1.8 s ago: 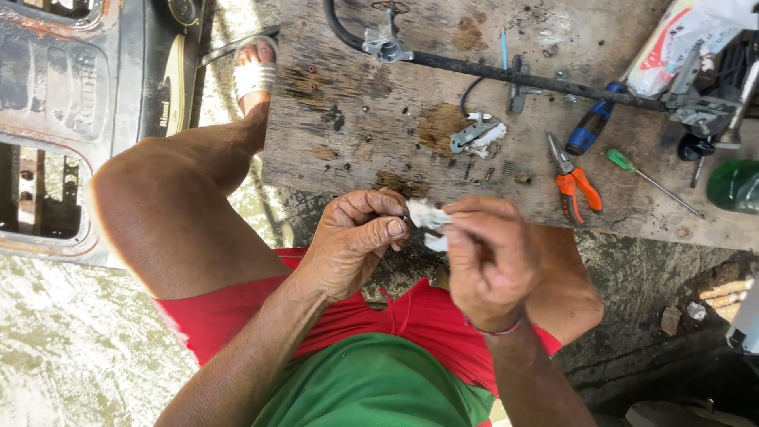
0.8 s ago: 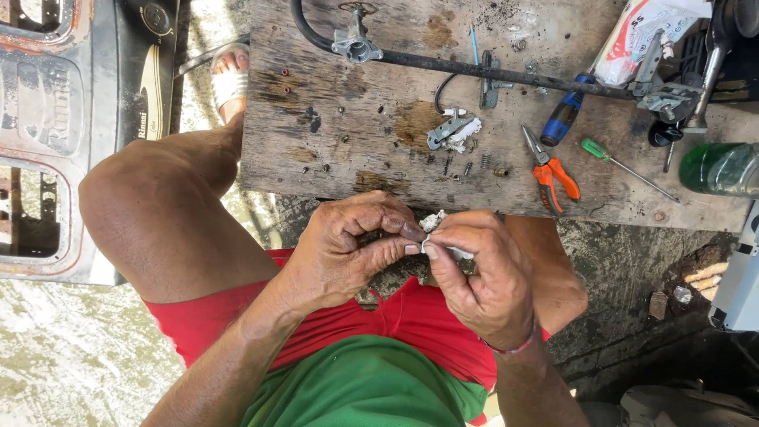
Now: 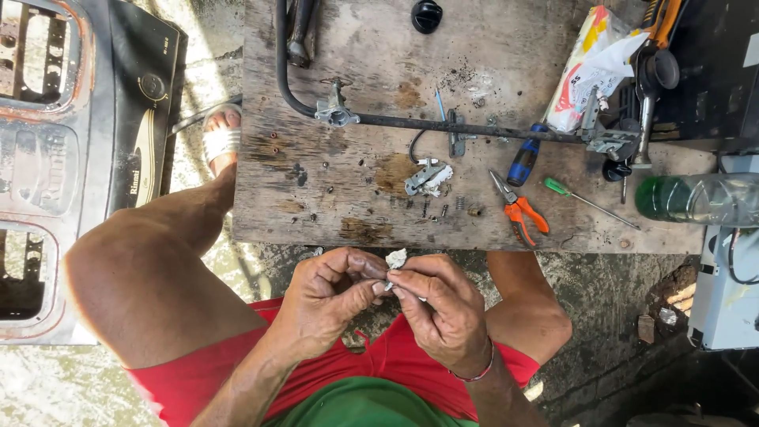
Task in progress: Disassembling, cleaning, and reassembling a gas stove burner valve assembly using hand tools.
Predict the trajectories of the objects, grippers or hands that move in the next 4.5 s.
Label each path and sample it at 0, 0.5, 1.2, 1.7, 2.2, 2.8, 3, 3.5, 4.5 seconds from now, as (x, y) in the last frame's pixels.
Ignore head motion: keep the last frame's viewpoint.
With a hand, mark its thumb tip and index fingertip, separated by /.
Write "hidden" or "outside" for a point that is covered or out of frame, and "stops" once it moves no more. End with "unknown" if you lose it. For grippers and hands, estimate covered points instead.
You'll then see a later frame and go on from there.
crumpled white tissue: (395, 263) (384, 270) (414, 268) (382, 283) (410, 281) (397, 291) (398, 294) (404, 289) (376, 273)
small brass gas nozzle: (387, 282) (379, 288) (370, 283) (371, 278) (372, 273) (375, 283) (376, 286) (376, 290) hidden
left hand: (383, 291)/(385, 278) (375, 289)/(374, 288) (363, 286)/(368, 283) (369, 286)/(371, 283) (367, 272)/(376, 267) (379, 299)/(376, 297) (367, 295)/(368, 292) (368, 297)/(368, 294) (370, 295)/(370, 278)
right hand: (397, 290)/(394, 274) (385, 293)/(389, 284) (420, 286)/(425, 275) (372, 288)/(385, 274) (410, 282)/(416, 277) (389, 294)/(389, 279) (394, 299)/(397, 284) (411, 282)/(412, 273) (373, 275)/(373, 265)

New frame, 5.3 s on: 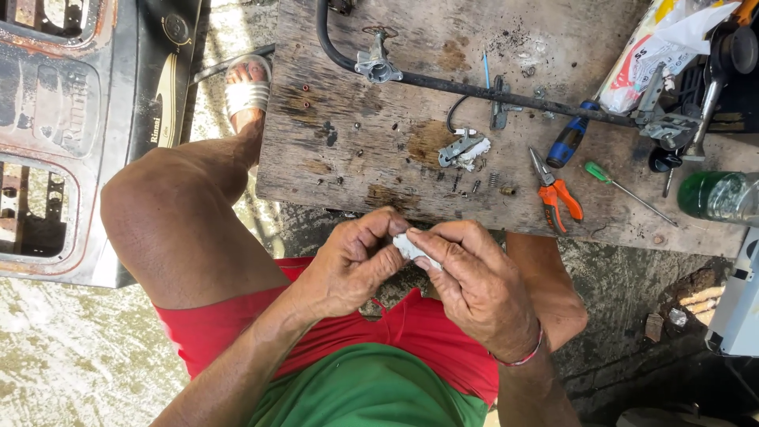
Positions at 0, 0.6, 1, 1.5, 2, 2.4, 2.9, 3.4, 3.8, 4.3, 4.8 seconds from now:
crumpled white tissue: (413, 249) (446, 253) (481, 252) (459, 258) (422, 225) (407, 208) (392, 211) (402, 211) (402, 208) (403, 207) (397, 196)
left hand: (407, 254)/(409, 252) (372, 306)/(456, 313) (400, 274)/(457, 225) (424, 285)/(435, 260) (413, 240)/(416, 217) (396, 218)/(391, 205) (381, 210)/(378, 204) (391, 228)/(384, 213) (391, 212)/(389, 203) (404, 222)/(413, 202) (391, 190)/(398, 180)
right hand: (425, 264)/(411, 233) (436, 273)/(441, 250) (486, 263)/(479, 251) (459, 269)/(457, 251) (438, 228)/(422, 204) (412, 215)/(413, 192) (404, 207)/(394, 199) (407, 221)/(404, 208) (409, 219)/(410, 198) (419, 216)/(427, 200) (418, 186)/(420, 183)

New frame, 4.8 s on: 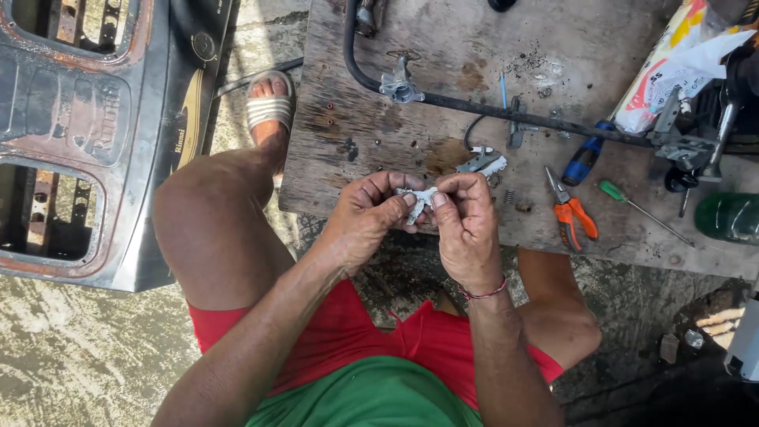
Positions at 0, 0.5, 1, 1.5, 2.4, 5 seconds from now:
crumpled white tissue: (419, 200) (412, 184) (412, 183) (413, 179) (403, 175) (410, 182)
left hand: (414, 194)/(419, 185) (407, 183)/(405, 172) (400, 172)/(404, 169) (406, 182)/(400, 167) (397, 174)/(395, 170) (393, 181)/(387, 174)
right hand: (440, 191)/(441, 188) (410, 197)/(423, 175) (429, 186)/(420, 170) (431, 185)/(427, 167) (413, 187)/(411, 177) (467, 401)/outside

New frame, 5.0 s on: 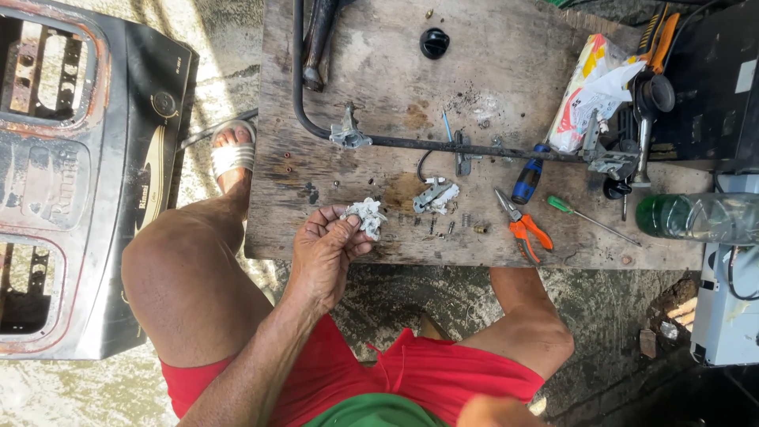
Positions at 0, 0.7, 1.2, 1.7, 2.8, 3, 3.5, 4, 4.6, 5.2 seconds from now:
crumpled white tissue: (366, 217) (360, 220) (360, 222) (365, 226) (381, 234) (381, 239) (384, 234) (371, 231) (369, 233) (375, 239)
left hand: (350, 218)/(345, 212) (350, 217)/(341, 211) (352, 219)/(343, 213) (354, 227)/(350, 216) (370, 240)/(373, 235) (371, 243)/(377, 238) (381, 249)/(382, 240) (367, 244)/(368, 238) (357, 242)/(359, 233) (372, 240)/(367, 232)
right hand: (437, 418)/outside (419, 256)/(420, 242) (453, 295)/(448, 290) unknown

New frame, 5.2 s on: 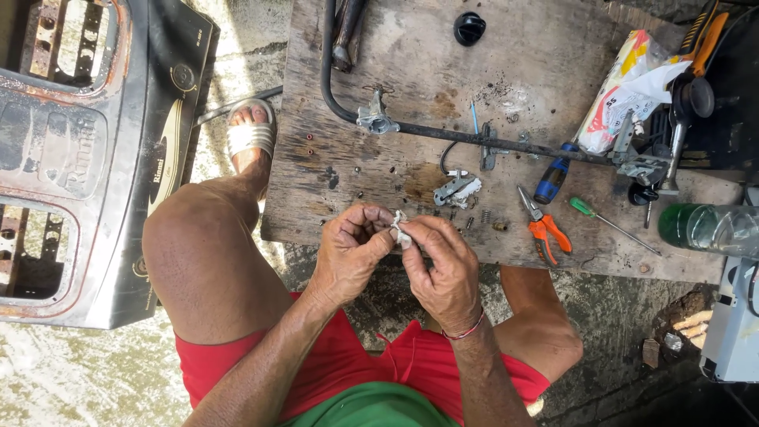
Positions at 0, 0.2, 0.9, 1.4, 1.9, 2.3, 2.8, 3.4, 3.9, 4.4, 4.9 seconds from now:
crumpled white tissue: (400, 230) (398, 227) (417, 223) (418, 217) (421, 215) (417, 216) (407, 222) (429, 236) (437, 264) (444, 289) (430, 292)
left hand: (396, 231)/(391, 222) (395, 230)/(389, 223) (404, 229)/(403, 222) (404, 225)/(406, 216) (403, 225)/(403, 219) (401, 227)/(400, 219) (401, 228)/(404, 224) (407, 272)/(409, 264) (405, 349)/(422, 349) (350, 157)/(348, 165) (349, 134)/(351, 142)
right hand: (410, 237)/(402, 221) (410, 235)/(398, 222) (420, 231)/(419, 223) (426, 227)/(424, 218) (432, 222)/(433, 217) (429, 223)/(430, 216) (415, 229)/(412, 222) (435, 242)/(429, 232) (421, 315)/(408, 286) (448, 300)/(447, 297) (437, 304)/(435, 298)

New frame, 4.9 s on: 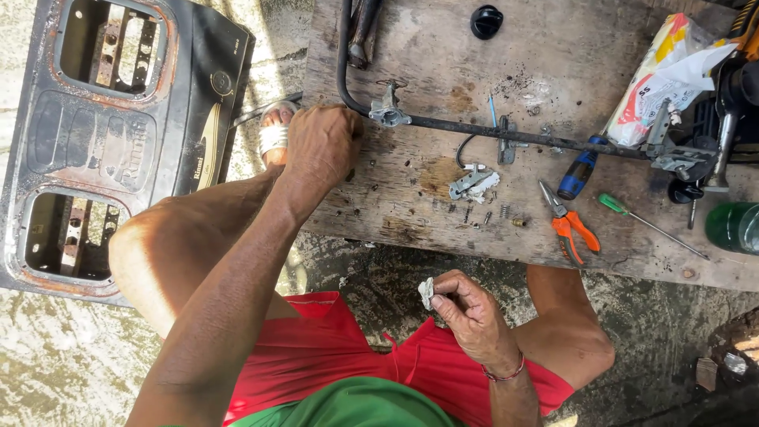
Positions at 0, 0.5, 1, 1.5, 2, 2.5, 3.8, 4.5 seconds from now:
crumpled white tissue: (427, 292) (432, 277) (413, 279) (423, 236) (426, 247) (426, 243) (415, 225) (404, 230)
left hand: (352, 136)/(353, 143) (288, 143)/(288, 141) (320, 137)/(309, 153) (343, 188)/(340, 184) (401, 258)/(401, 242) (394, 281)/(401, 263) (389, 239)/(393, 227) (387, 237)/(383, 230)
right hand: (434, 304)/(432, 298) (438, 286)/(433, 275) (420, 288)/(418, 283) (430, 247)/(426, 238) (418, 255)/(419, 243) (430, 254)/(422, 248) (414, 236)/(409, 229) (401, 246)/(398, 243)

